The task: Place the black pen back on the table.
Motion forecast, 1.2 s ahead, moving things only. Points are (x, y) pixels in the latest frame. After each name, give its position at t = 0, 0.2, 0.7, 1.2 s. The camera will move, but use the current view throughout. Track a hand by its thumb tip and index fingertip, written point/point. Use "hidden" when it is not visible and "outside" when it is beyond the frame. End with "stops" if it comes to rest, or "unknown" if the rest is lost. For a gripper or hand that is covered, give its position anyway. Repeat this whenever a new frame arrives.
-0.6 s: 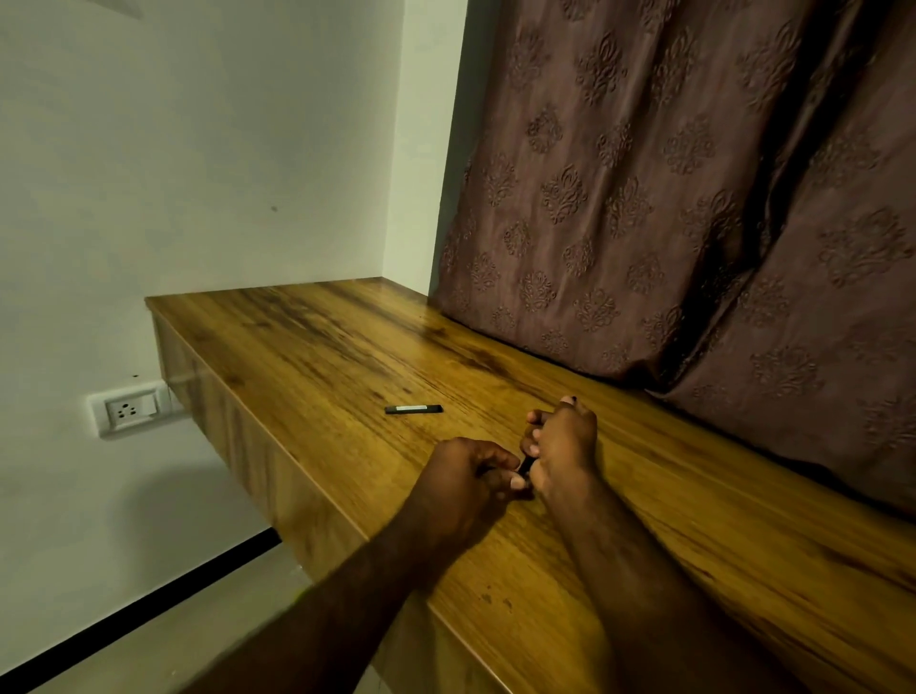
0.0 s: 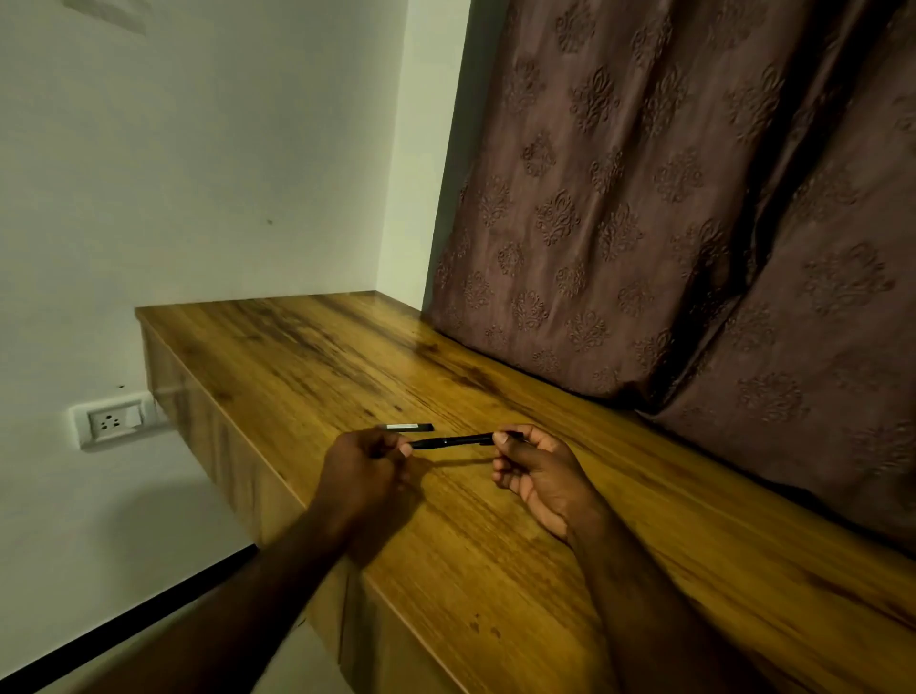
black pen: (461, 441) (429, 440) (410, 441) (413, 440)
left hand: (405, 450)/(414, 455) (369, 440)/(374, 447) (357, 441)/(361, 435) (356, 434)/(357, 440)
right hand: (492, 440)/(496, 434) (466, 447)/(467, 439) (440, 440)/(437, 436) (446, 435)/(441, 426)

